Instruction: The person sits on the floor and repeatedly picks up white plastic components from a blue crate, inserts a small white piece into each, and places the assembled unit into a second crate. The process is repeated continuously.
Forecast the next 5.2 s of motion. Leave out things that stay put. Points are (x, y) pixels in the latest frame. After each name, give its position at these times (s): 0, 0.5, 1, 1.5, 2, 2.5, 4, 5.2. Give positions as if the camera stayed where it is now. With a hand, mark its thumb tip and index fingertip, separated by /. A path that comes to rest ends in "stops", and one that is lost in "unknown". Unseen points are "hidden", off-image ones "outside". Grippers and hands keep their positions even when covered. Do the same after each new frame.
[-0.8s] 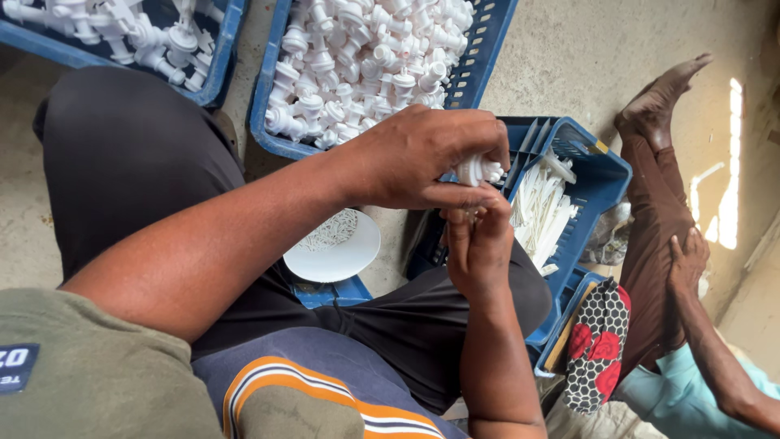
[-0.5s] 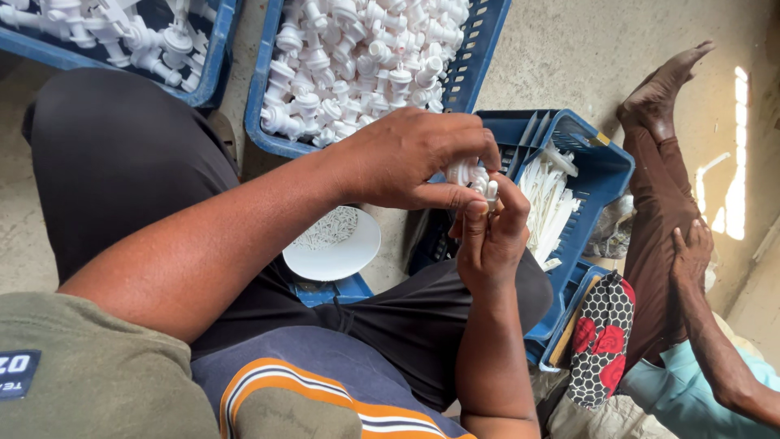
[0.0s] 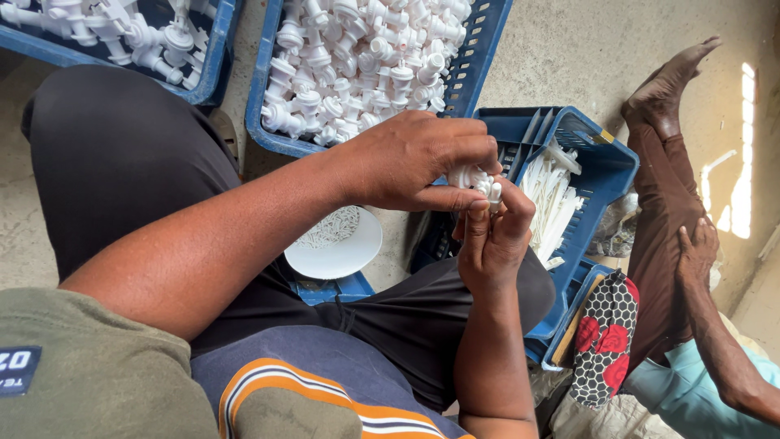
white plastic tap with long lever: (480, 183) (479, 189) (475, 185) (470, 178) (467, 178) (469, 181) (457, 169) (464, 168)
left hand: (482, 212)/(482, 173) (473, 209)/(470, 171) (466, 205)/(468, 166) (453, 179)/(464, 151) (459, 183)/(464, 152) (459, 185)/(467, 158) (453, 182)/(456, 148) (457, 184)/(459, 148)
right hand: (477, 205)/(493, 184) (470, 206)/(484, 193) (464, 193)/(472, 180) (349, 248)/(343, 242) (320, 233)/(310, 216) (326, 232)/(316, 213) (453, 180)/(454, 188) (460, 190)/(472, 181)

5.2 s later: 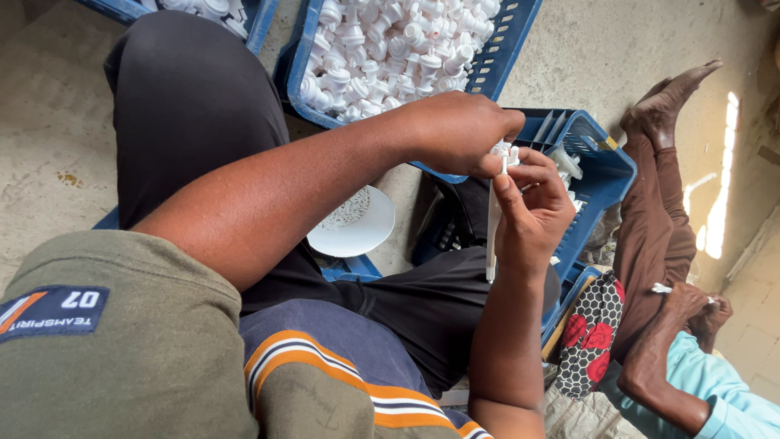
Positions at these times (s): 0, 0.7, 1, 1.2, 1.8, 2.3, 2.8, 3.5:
white plastic tap with long lever: (503, 157) (510, 161) (511, 162) (513, 161) (523, 175) outside hidden hidden
left hand: (494, 172)/(498, 139) (501, 179)/(500, 142) (494, 173)/(506, 144) (495, 172)/(517, 136) (521, 159)/(540, 150) (433, 16)/outside unknown
right hand: (499, 178)/(512, 170) (506, 172)/(511, 179) (513, 170)/(520, 189) (515, 170)/(527, 181) (510, 178)/(540, 172) (579, 180)/(644, 158) (498, 369)/(424, 326) outside

